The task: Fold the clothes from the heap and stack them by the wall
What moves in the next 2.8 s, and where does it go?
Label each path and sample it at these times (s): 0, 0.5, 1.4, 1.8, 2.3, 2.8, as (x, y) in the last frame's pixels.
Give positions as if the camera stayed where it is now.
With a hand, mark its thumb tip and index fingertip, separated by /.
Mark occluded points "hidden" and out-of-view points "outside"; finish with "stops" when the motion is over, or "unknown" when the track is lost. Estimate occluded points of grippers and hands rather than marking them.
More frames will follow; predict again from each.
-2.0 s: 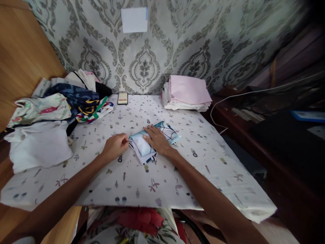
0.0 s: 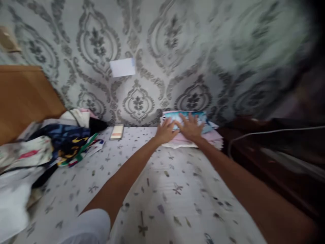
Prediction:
multicolour striped garment: (81, 150) (81, 150) (62, 158) (63, 167) stops
black garment: (98, 125) (98, 125) (98, 125) (95, 125) (88, 126) (78, 130)
left hand: (177, 131)/(174, 122) (108, 151)/(114, 144) (60, 157)/(63, 156) (91, 132)/(96, 130) (89, 133)/(90, 131) (81, 170)/(86, 172)
right hand: (174, 121)/(179, 115) (175, 120)/(180, 114) (107, 183)/(105, 176) (105, 185)/(101, 176) (105, 185)/(99, 179) (103, 185)/(101, 180)

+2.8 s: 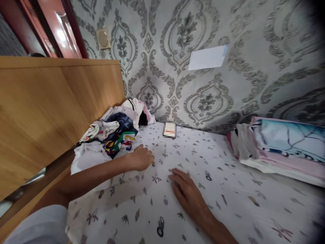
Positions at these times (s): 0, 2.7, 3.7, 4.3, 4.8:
plain white T-shirt: (89, 161) outside hidden outside hidden
left hand: (149, 158)/(150, 161) (184, 233)/(183, 231) outside unknown
right hand: (174, 183)/(169, 176) outside/(237, 228) outside unknown

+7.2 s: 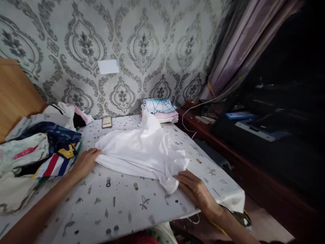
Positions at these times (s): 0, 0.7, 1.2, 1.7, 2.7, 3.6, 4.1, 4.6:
plain white T-shirt: (142, 150) (139, 160) (138, 162) (138, 162) (141, 167) (138, 172) (136, 167) (141, 166)
left hand: (94, 158)/(102, 156) (87, 162)/(89, 166) (114, 180)/(116, 176) (125, 203)/(125, 206) unknown
right hand: (178, 180)/(172, 179) (183, 204)/(179, 202) (201, 205)/(202, 212) (197, 219)/(186, 214) (140, 215)/(136, 215) (152, 123)/(152, 124) (149, 129)/(150, 128) (153, 124)/(151, 122)

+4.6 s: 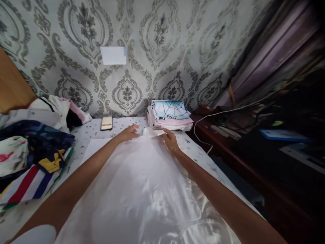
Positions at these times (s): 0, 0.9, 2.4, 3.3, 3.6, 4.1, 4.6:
plain white T-shirt: (142, 186) (148, 188) (140, 187) (136, 185) (146, 192) (137, 182) (139, 195)
left hand: (140, 136)/(139, 128) (154, 151)/(157, 147) (206, 194)/(214, 187) (194, 210)/(199, 199) (154, 180)/(157, 169) (97, 148)/(99, 142) outside/(122, 223)
right hand: (162, 132)/(158, 129) (164, 152)/(159, 146) outside (217, 195)/(216, 201) (199, 195)/(195, 187) (136, 209)/(130, 192) outside/(128, 224)

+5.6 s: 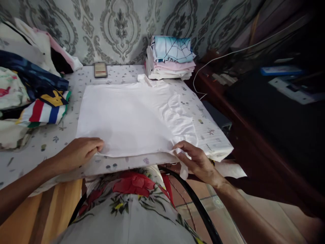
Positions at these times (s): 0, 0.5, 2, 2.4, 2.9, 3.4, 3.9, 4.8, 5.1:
plain white T-shirt: (135, 121) (139, 120) (133, 126) (134, 121) (134, 129) (133, 129) (130, 129) (135, 133) (132, 133)
left hand: (95, 147)/(96, 153) (112, 132)/(118, 136) (99, 85)/(99, 82) (95, 82)/(95, 86) (92, 103)/(96, 104) (93, 103)/(96, 105) (92, 103)/(95, 105) (97, 108)/(96, 100) (95, 109)/(96, 105)
right hand: (176, 150)/(172, 151) (153, 134)/(146, 133) (159, 78)/(155, 79) (168, 64)/(169, 67) (178, 104)/(174, 103) (183, 87)/(178, 93) (183, 90)/(179, 90) (181, 94)/(179, 93) (175, 105)/(179, 109)

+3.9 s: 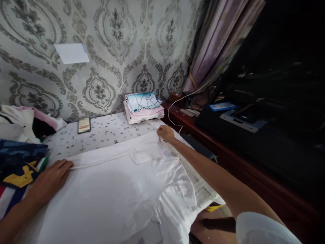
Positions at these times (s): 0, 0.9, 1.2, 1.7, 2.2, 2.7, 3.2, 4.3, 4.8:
plain white T-shirt: (117, 188) (123, 192) (118, 196) (123, 194) (121, 196) (125, 197) (126, 193) (122, 189) (119, 190)
left hand: (70, 168)/(74, 166) (75, 172)/(76, 160) (73, 175)/(76, 167) (133, 173)/(136, 165) (146, 155)/(151, 155) (142, 167)/(147, 161) (128, 162)/(135, 162) (74, 173)/(80, 171) (59, 175)/(64, 175)
right hand: (161, 131)/(158, 131) (159, 136)/(158, 135) (158, 149)/(162, 152) (159, 151)/(159, 154) (164, 154)/(158, 146) (160, 147)/(155, 147) (156, 162)/(148, 162) (120, 168)/(115, 165) (112, 159)/(110, 160)

